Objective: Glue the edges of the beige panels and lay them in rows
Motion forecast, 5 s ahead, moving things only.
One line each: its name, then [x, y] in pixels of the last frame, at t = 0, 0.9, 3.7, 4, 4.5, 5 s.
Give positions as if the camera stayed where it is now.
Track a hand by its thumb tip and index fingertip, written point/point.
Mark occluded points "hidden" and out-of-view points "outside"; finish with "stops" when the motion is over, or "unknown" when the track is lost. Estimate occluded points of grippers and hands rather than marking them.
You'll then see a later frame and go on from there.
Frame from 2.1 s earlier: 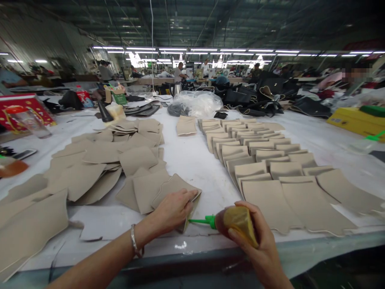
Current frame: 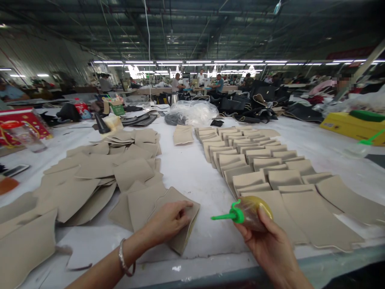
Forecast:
glue bottle with green nozzle: [253, 214] [253, 217] [270, 230] [273, 229] [273, 232] [270, 232]
beige panel: [176, 215] [174, 212] [185, 141] stops
beige panel: [145, 205] [145, 205] [170, 226] [173, 218] [175, 216] [172, 216]
left hand: [186, 217]/[194, 206] [171, 194]/[169, 195] [179, 223]/[184, 206] [186, 230]/[187, 218] [182, 230]/[187, 220] [185, 228]/[188, 217]
right hand: [256, 206]/[247, 200] [262, 208]/[246, 202] [280, 226]/[264, 215] [280, 230]/[272, 211] [278, 232]/[276, 213] [276, 231]/[274, 212]

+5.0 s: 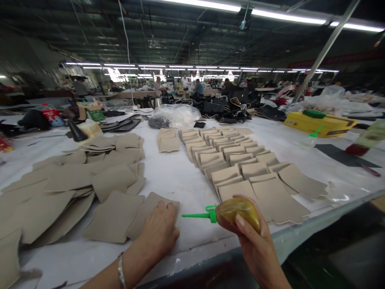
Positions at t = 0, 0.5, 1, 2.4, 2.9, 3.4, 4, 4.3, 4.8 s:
glue bottle with green nozzle: [236, 215] [221, 210] [201, 208] [207, 205] [203, 219] [204, 222] [206, 221] [204, 221] [207, 206]
left hand: [169, 227]/[172, 216] [164, 214]/[176, 208] [165, 215]/[175, 213] [166, 215]/[177, 206] stops
right hand: [238, 213]/[240, 198] [217, 211]/[225, 193] [197, 213]/[201, 193] [202, 209]/[207, 193] [200, 223]/[204, 204] [201, 228]/[205, 206] [203, 224]/[207, 205] [201, 223]/[206, 202] [203, 211]/[208, 194]

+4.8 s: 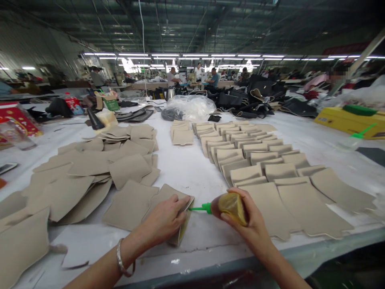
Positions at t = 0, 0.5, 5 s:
beige panel: [168, 208] [168, 208] [178, 142]
beige panel: [130, 206] [130, 206] [123, 224]
left hand: [184, 211]/[193, 200] [184, 210]/[193, 200] [158, 229]/[151, 220]

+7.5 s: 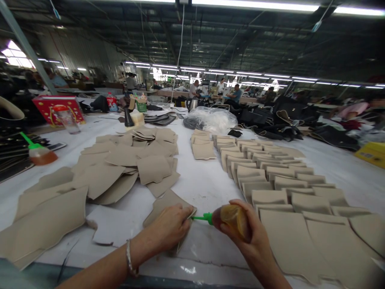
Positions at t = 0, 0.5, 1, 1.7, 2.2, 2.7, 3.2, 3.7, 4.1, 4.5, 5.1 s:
glue bottle with green nozzle: [230, 221] [231, 225] [229, 236] [233, 239] [231, 248] [235, 231] [231, 236] [235, 222] [236, 227] [237, 228] [230, 249]
left hand: [186, 219]/[196, 216] [186, 218]/[196, 212] [187, 219]/[195, 210] stops
right hand: [224, 221]/[231, 204] [225, 227]/[232, 209] [224, 242]/[230, 220] [225, 248]/[232, 223] [227, 252]/[231, 224] [228, 239]/[234, 216] [227, 241]/[231, 216] [227, 224]/[235, 206] [227, 228]/[236, 211] [227, 229]/[237, 212] [227, 247]/[232, 227]

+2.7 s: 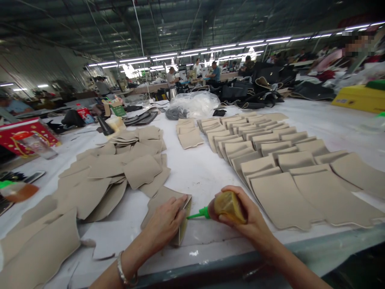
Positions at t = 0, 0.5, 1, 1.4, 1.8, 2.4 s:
glue bottle with green nozzle: [226, 208] [222, 214] [224, 200] [226, 204] [227, 205] [223, 226]
right hand: [220, 217]/[223, 194] [219, 220]/[220, 195] [217, 204]/[222, 185] [218, 208]/[223, 189] [218, 208]/[225, 190] [219, 226]/[224, 205]

